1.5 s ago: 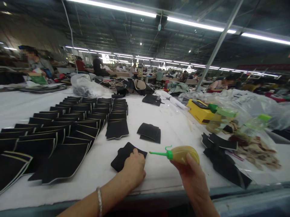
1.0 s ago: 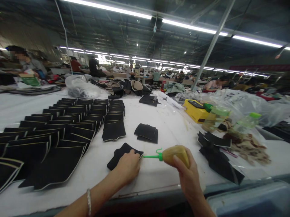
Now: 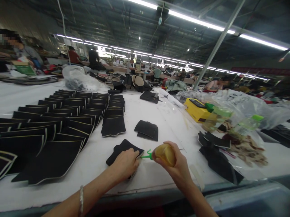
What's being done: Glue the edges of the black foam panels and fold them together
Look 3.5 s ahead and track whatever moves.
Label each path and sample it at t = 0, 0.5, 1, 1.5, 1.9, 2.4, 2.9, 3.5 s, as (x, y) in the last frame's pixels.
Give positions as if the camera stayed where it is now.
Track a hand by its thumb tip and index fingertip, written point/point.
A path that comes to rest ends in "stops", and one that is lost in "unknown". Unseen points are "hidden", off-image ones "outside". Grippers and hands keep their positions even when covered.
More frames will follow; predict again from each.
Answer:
glue squeeze bottle with green nozzle: (163, 155) (165, 150) (163, 158) (162, 162) (162, 162) (160, 168) (163, 162) (167, 153)
left hand: (135, 159)/(137, 161) (135, 161)/(141, 156) stops
right hand: (157, 157)/(164, 144) (160, 152)/(166, 142) (160, 160)/(164, 147) (159, 168)/(162, 153) (160, 167)/(163, 152) (159, 172)/(161, 154) (160, 163)/(164, 149) (163, 155)/(169, 144)

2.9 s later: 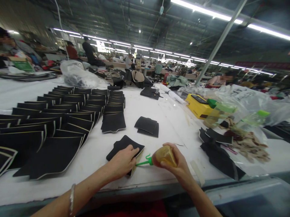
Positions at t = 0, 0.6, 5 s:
glue squeeze bottle with green nozzle: (164, 157) (168, 149) hidden
black foam panel: (125, 151) (125, 151) (104, 124)
right hand: (161, 158)/(165, 145) (164, 151)/(170, 139) unknown

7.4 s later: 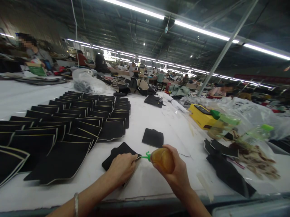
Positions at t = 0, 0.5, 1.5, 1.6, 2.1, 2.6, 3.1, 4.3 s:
glue squeeze bottle with green nozzle: (162, 160) (160, 161) (159, 169) (158, 171) (157, 177) (160, 170) (165, 161) (176, 173)
black foam panel: (121, 159) (121, 159) (122, 160) (122, 160) (122, 161) (122, 160) (122, 159) (127, 163)
left hand: (134, 160)/(139, 158) (133, 162)/(137, 163) (134, 161)/(139, 161) (134, 161)/(139, 161) (135, 161)/(139, 161) (134, 161)/(138, 159) (135, 161)/(139, 157) (122, 156)/(123, 149)
right hand: (156, 163)/(164, 147) (154, 163)/(161, 148) (156, 171)/(161, 156) (156, 173)/(160, 157) (155, 179)/(159, 161) (156, 173)/(161, 157) (161, 164)/(167, 151) (179, 167)/(172, 163)

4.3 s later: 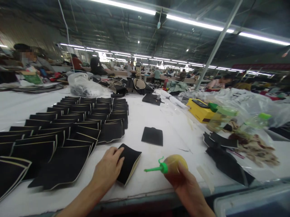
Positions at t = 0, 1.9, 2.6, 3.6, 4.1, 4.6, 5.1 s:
glue squeeze bottle with green nozzle: (174, 168) (226, 168) (215, 166) (205, 161) (174, 154) stops
black foam panel: (126, 163) hidden (113, 135) stops
black foam panel: (153, 136) hidden (139, 153) (136, 153) stops
right hand: (176, 162)/(171, 159) (244, 167)/(224, 159) (222, 162)/(206, 156) (208, 160)/(203, 153) (169, 156)/(176, 144) stops

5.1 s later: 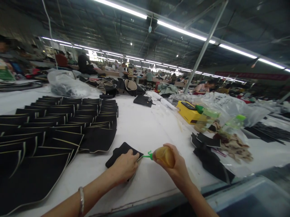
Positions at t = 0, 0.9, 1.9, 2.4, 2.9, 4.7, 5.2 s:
glue squeeze bottle with green nozzle: (163, 157) (164, 161) (159, 170) (163, 165) (164, 164) hidden hidden
black foam panel: (124, 157) (124, 158) (124, 159) (125, 158) (124, 159) (130, 160) (99, 144)
left hand: (135, 160)/(140, 158) (136, 161)/(141, 156) (134, 162)/(140, 154) (135, 161)/(140, 154) (135, 161)/(140, 154) (119, 161)/(121, 155) (90, 153)/(85, 153)
right hand: (158, 159)/(164, 146) (159, 162)/(165, 150) (158, 171)/(161, 157) (160, 170)/(163, 155) (161, 167)/(165, 153) unknown

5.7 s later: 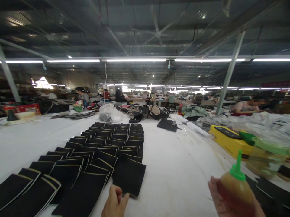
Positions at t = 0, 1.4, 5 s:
black foam panel: (130, 176) (128, 174) (126, 168)
left hand: (123, 193)/(123, 192) (124, 191)/(132, 176) unknown

